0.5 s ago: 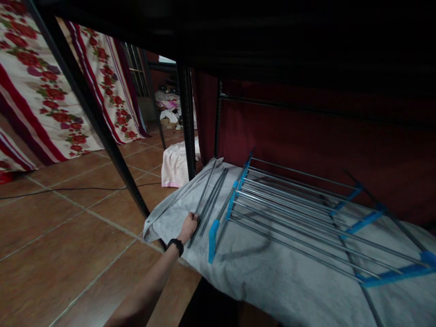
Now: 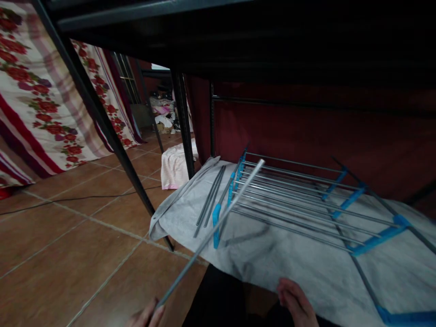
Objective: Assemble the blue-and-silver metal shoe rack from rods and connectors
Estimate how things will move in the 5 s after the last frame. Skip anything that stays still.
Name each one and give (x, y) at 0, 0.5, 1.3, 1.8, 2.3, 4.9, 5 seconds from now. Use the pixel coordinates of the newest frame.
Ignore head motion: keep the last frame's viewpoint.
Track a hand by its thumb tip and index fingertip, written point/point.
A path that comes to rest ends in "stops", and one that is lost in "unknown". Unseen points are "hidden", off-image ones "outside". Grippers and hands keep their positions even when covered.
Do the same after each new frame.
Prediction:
silver metal rod: (204, 243) (272, 290) (294, 267) (284, 273) (278, 266) (292, 275) (290, 274)
left hand: (161, 306)/(162, 308) (213, 292)/(218, 291) (293, 272)/(308, 272) (286, 277)/(297, 279) (290, 275)/(301, 275) (238, 282)/(245, 285) (218, 263)/(222, 263)
right hand: (283, 289)/(281, 286) (320, 285)/(318, 286) (404, 302)/(400, 303) (366, 310)/(370, 315) (393, 318)/(384, 309) (226, 252)/(219, 244) (226, 252)/(218, 244)

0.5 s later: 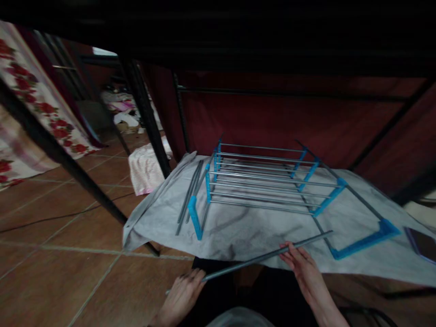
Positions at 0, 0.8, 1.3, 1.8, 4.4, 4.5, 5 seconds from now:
blue-and-silver shoe rack frame: (266, 189) (266, 189) (266, 189) (266, 189) (266, 189) (266, 189) (257, 190)
silver metal rod: (252, 262) (267, 238) (262, 245) (257, 242) (267, 245) stops
left hand: (200, 281)/(205, 279) (267, 242)/(280, 238) (263, 249)/(273, 247) (267, 246)/(276, 244) (223, 265)/(230, 265) (202, 254)/(206, 253) (199, 243)/(202, 234)
right hand: (287, 245)/(286, 247) (341, 240)/(340, 242) (322, 255)/(324, 258) (339, 255)/(334, 251) (208, 241)/(201, 236) stops

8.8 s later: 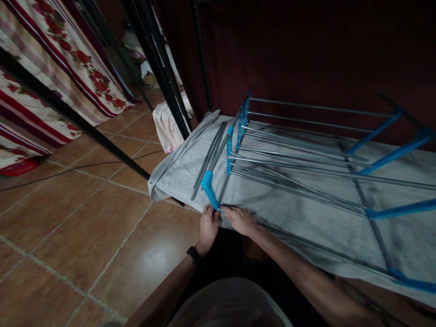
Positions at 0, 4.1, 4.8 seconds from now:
blue-and-silver shoe rack frame: (300, 173) (283, 149) (285, 148)
left hand: (217, 212)/(219, 211) (330, 138)/(339, 139) (354, 135)/(355, 138)
right hand: (227, 215)/(218, 208) (388, 147)/(396, 141) (399, 136)/(398, 134)

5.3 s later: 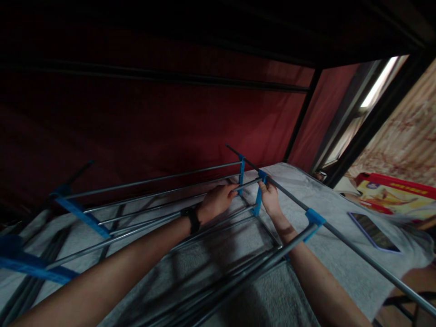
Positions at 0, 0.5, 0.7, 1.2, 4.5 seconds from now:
blue-and-silver shoe rack frame: (181, 241) (181, 243) (182, 242) (180, 243) (179, 262)
left hand: (236, 192)/(241, 189) (236, 195)/(240, 189) (236, 194)/(240, 189) (236, 194)/(239, 189) (44, 219)/(51, 209)
right hand: (259, 180)/(258, 174) (259, 181)/(257, 177) (259, 181)/(257, 176) (259, 182)/(257, 177) (172, 218)/(156, 210)

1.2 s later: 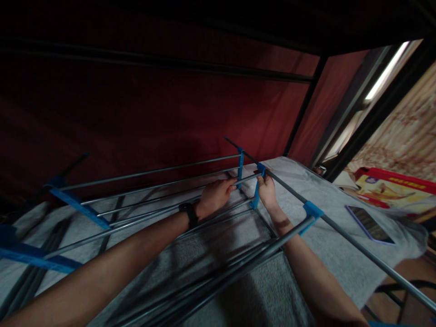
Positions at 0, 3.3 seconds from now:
blue-and-silver shoe rack frame: (178, 234) (178, 252)
left hand: (234, 187)/(238, 182) (38, 210)/(46, 200)
right hand: (258, 175)/(256, 170) (169, 210)/(153, 202)

